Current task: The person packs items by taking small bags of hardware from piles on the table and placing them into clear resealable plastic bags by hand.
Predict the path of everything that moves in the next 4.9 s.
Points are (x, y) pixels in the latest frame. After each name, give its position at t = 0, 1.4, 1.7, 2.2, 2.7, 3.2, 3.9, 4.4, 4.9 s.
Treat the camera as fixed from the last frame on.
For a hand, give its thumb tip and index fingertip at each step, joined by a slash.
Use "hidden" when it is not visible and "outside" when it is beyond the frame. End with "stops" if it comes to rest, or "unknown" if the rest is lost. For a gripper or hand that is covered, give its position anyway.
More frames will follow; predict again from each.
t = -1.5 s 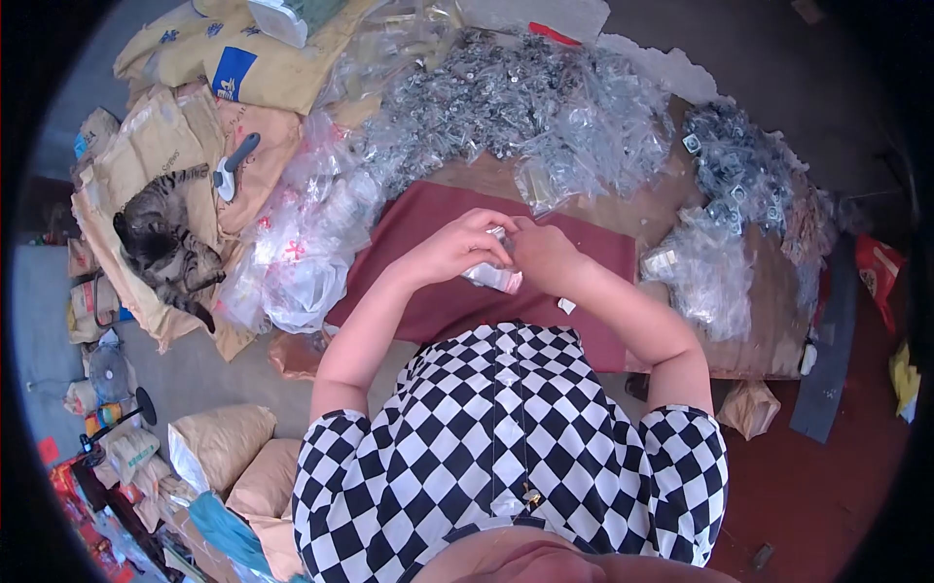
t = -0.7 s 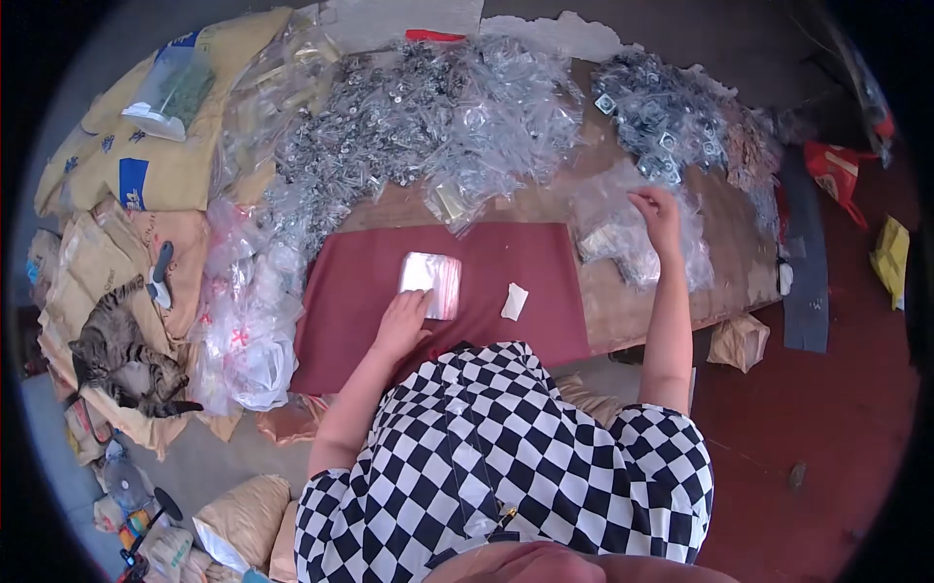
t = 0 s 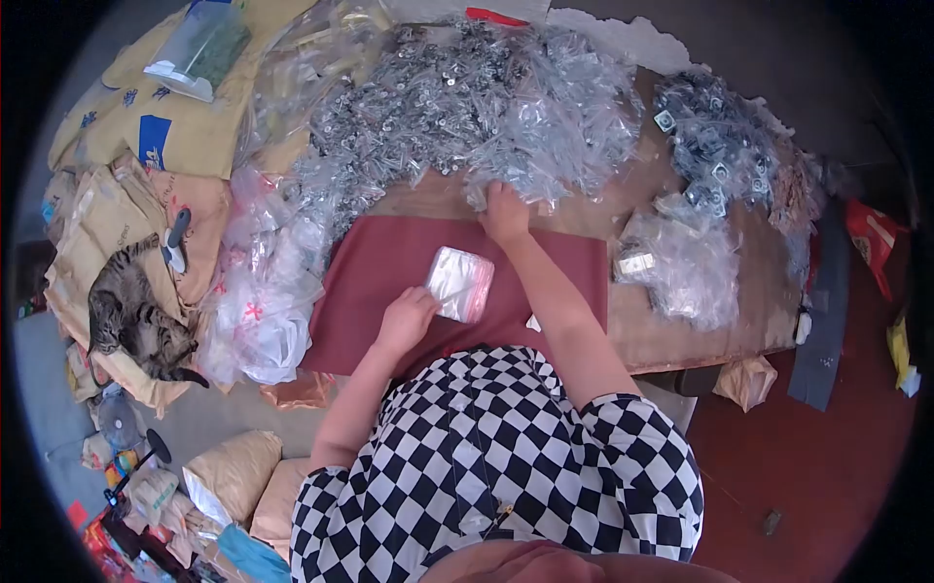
clear resealable bag: (452, 296) (397, 303) (368, 276) (387, 241) (390, 275) (384, 302) (421, 296) (431, 311) (442, 319)
small packet of brass hardware: (480, 194) hidden (499, 260) (499, 260) (499, 260) (506, 252) (445, 294) hidden hidden
small packets of silver hardware: hidden (354, 165) (360, 150) (374, 113) (493, 181) (495, 244) (451, 298) (431, 308) hidden
left hand: (439, 309)/(435, 305) (388, 284)/(375, 285) (350, 284)/(342, 279) (382, 272)/(365, 235) (364, 279)/(370, 263) (384, 319)/(384, 310) (438, 331)/(446, 325) (433, 334)/(443, 324) (433, 353)/(446, 347)
right hand: (480, 210)/(493, 183) (351, 181)/(345, 157) (356, 155)/(358, 146) (371, 125)/(371, 97) (476, 190)/(479, 176) (503, 266)/(514, 250) (455, 320)/(458, 299) (440, 317)/(421, 302) (471, 356)/(443, 333)

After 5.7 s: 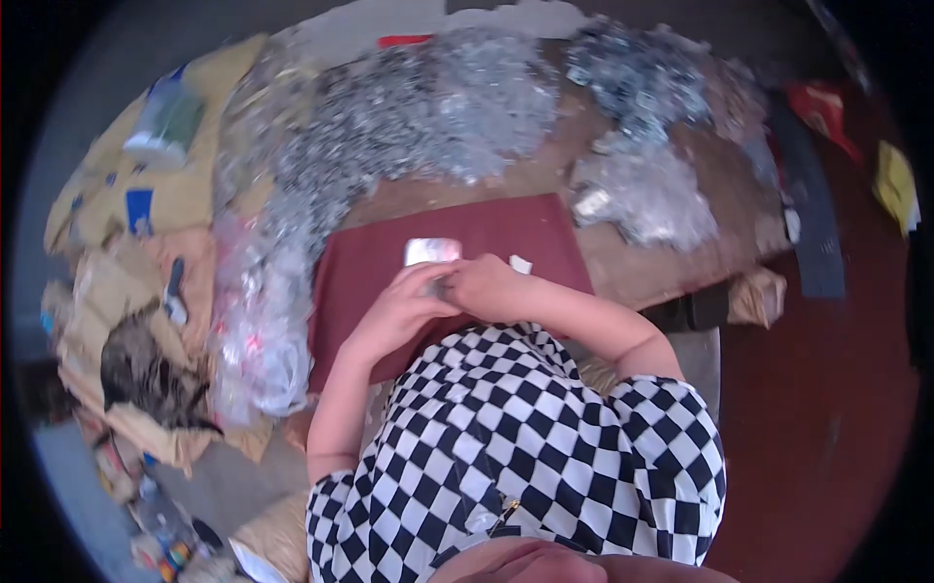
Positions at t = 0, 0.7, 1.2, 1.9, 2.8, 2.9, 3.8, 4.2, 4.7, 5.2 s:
clear resealable bag: (436, 289) (568, 267) (626, 259) (610, 213) (638, 234) (631, 231) hidden hidden hidden hidden
clear resealable bag: hidden hidden (429, 284) (431, 278) (421, 281) (418, 279) (386, 290) (367, 248) (370, 258) (367, 264)
small packets of silver hardware: hidden hidden hidden hidden hidden hidden (421, 115) (458, 104) (420, 117) (289, 176)
left hand: (439, 317)/(453, 311) (428, 309)/(422, 275) (424, 298)/(416, 296) (419, 284)/(417, 282) (401, 289)/(403, 283) (400, 290)/(402, 283) (371, 280)/(358, 283) (351, 263)/(343, 263) (373, 290)/(356, 261) (362, 275)/(364, 255)
right hand: (459, 300)/(456, 294) (642, 232)/(645, 226) (493, 169)/(496, 155) (629, 201)/(617, 198) (656, 228)/(660, 227) (650, 227)/(654, 225) (422, 118)/(422, 101) (449, 94)/(455, 91) (419, 109)/(419, 107) (279, 186)/(286, 177)

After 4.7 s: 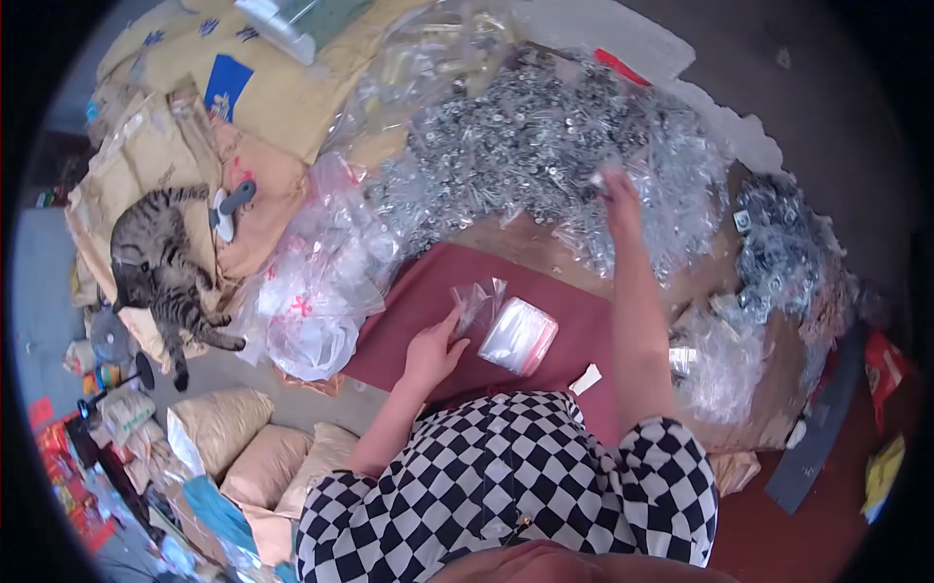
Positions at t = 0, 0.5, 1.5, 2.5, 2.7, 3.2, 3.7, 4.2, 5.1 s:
clear resealable bag: (476, 308) (474, 322) (460, 314) (458, 315) (452, 324) (453, 313) (486, 355) (513, 384) (527, 399)
small packets of silver hardware: (601, 179) (434, 155) (407, 73) (486, 136) (481, 157) (570, 224) (509, 374) (521, 380) (540, 386)
small packet of brass hardware: hidden hidden hidden (477, 127) (467, 142) (481, 145) stops
small packet of brass hardware: hidden hidden hidden (474, 145) (473, 150) (550, 201) (500, 361) hidden hidden
left hand: (461, 340)/(461, 303) (463, 329)/(476, 311) (442, 322)/(451, 303) (437, 323)/(441, 312) (423, 324)/(425, 312) (436, 312)/(446, 296) (494, 390)/(508, 386) (508, 410)/(523, 410) (508, 420)/(525, 421)
right hand: (608, 173)/(606, 165) (417, 162)/(429, 151) (386, 52)/(395, 57) (474, 142)/(484, 108) (473, 155)/(478, 125) (573, 195)/(571, 190) (510, 384)/(506, 369) (524, 392)/(523, 381) (538, 385)/(547, 371)

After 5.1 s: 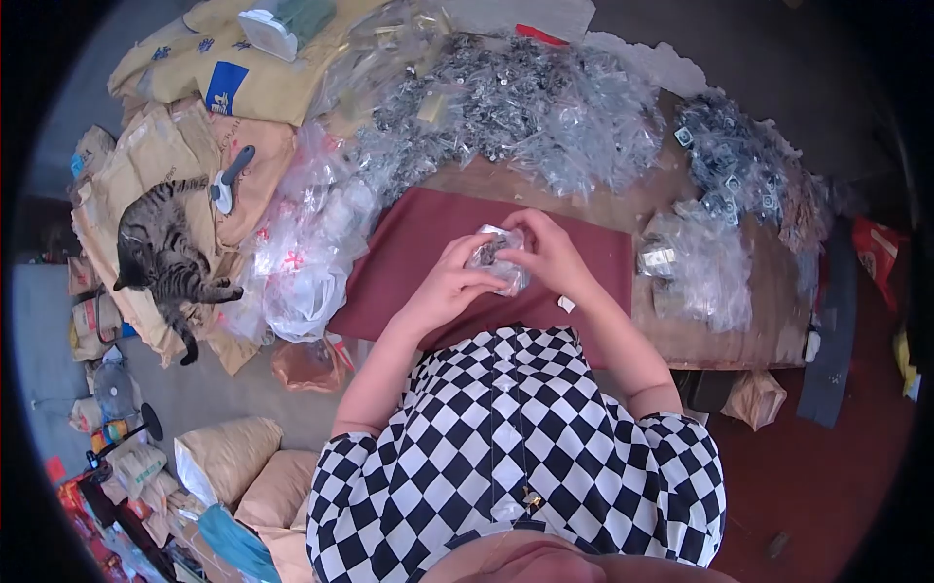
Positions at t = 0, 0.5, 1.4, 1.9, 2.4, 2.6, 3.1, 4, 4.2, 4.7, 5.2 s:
clear resealable bag: (501, 259) (515, 270) (535, 305) (651, 282) hidden hidden hidden hidden hidden hidden hidden
clear resealable bag: hidden hidden hidden hidden (494, 275) (502, 270) (483, 241) (443, 244) (427, 237) (435, 221) (438, 247)
small packet of brass hardware: (430, 106) (430, 106) (430, 106) (430, 106) (430, 106) (430, 106) (430, 106) (430, 106) (430, 106) (442, 99) (522, 190)
small packets of silver hardware: hidden hidden hidden hidden hidden (605, 187) (533, 127) (405, 144) (439, 150) (431, 121) (545, 192)
left hand: (489, 289)/(504, 281) (505, 293)/(522, 286) (526, 305)/(540, 304) (493, 267)/(500, 243) (482, 283)/(472, 280) (488, 285)/(475, 282) (463, 244)/(465, 239) (447, 233)/(431, 232) (411, 234)/(403, 231) (428, 246)/(418, 211) (422, 235)/(426, 226)
right hand: (506, 243)/(512, 228) (516, 260)/(520, 231) (545, 324)/(541, 315) (655, 298)/(657, 293) (622, 220)/(626, 201) (600, 184)/(612, 171) (528, 137)/(531, 119) (399, 148)/(401, 133) (425, 145)/(430, 143) (436, 122)/(425, 114) (538, 172)/(542, 180)

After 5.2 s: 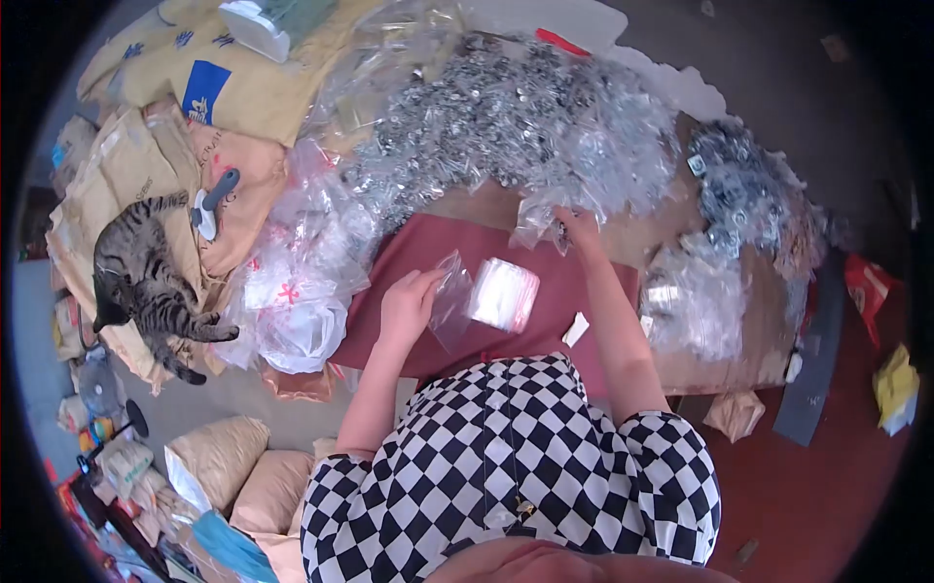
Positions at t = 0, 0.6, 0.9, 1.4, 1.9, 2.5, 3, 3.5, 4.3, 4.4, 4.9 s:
clear resealable bag: (451, 297) (495, 321) (500, 324) (502, 335) (520, 348) (611, 314) hidden hidden hidden hidden hidden
clear resealable bag: hidden hidden hidden hidden hidden hidden (500, 306) (495, 302) (475, 305) (477, 303) (466, 315)
small packets of silver hardware: (559, 227) (505, 314) (553, 299) (510, 333) hidden hidden hidden hidden hidden hidden hidden
small packets of silver hardware: hidden hidden hidden hidden hidden hidden hidden (601, 217) (551, 207) (557, 204) (427, 178)
left hand: (435, 284)/(439, 273) (493, 340)/(505, 334) (496, 344)/(508, 338) (501, 360)/(515, 355) (526, 386)/(536, 381) (522, 299)/(538, 275) (485, 324)/(492, 314) (480, 318)/(481, 310) (454, 295)/(460, 289) (455, 292)/(459, 287) (455, 301)/(448, 303)
right hand: (555, 206)/(556, 213) (506, 316)/(503, 300) (527, 309)/(522, 298) (523, 347)/(505, 336) (539, 373)/(532, 365) (624, 317)/(622, 308) (640, 275)/(647, 254) (606, 206)/(603, 203) (556, 222)/(546, 206) (560, 209)/(558, 197) (421, 188)/(421, 171)

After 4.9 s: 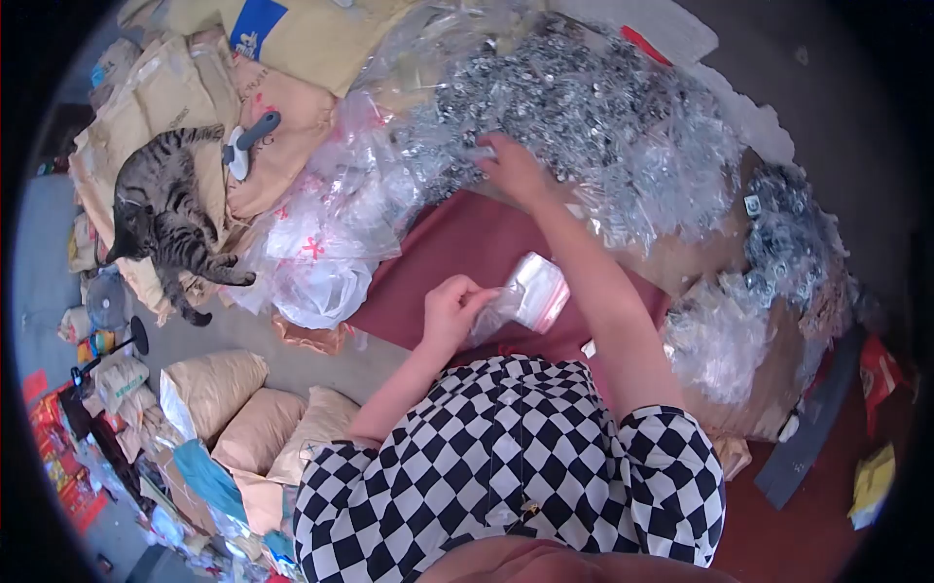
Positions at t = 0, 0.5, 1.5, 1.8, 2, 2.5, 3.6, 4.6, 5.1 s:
clear resealable bag: (496, 310) (489, 297) (485, 317) (489, 334) (484, 346) (453, 344) (515, 366) (515, 381) (521, 389)
small packet of brass hardware: (584, 238) (584, 238) (584, 238) (584, 238) (577, 250) (560, 256) (522, 367) hidden hidden
small packets of silver hardware: (483, 156) (566, 147) (535, 153) (615, 214) (582, 225) (578, 266) (551, 349) (528, 382) hidden
left hand: (487, 294)/(480, 294) (479, 287)/(472, 284) (471, 318)/(482, 304) (481, 331)/(483, 325) (475, 356)/(473, 351) (454, 338)/(451, 335) (498, 387)/(507, 383) (506, 407)/(514, 399) (514, 414)/(519, 410)
right hand: (475, 166)/(478, 147) (578, 129)/(563, 121) (529, 159)/(535, 138) (607, 207)/(603, 199) (569, 243)/(605, 229) (567, 247)/(563, 237) (529, 371)/(525, 341) (522, 396)/(519, 373) (532, 419)/(519, 400)

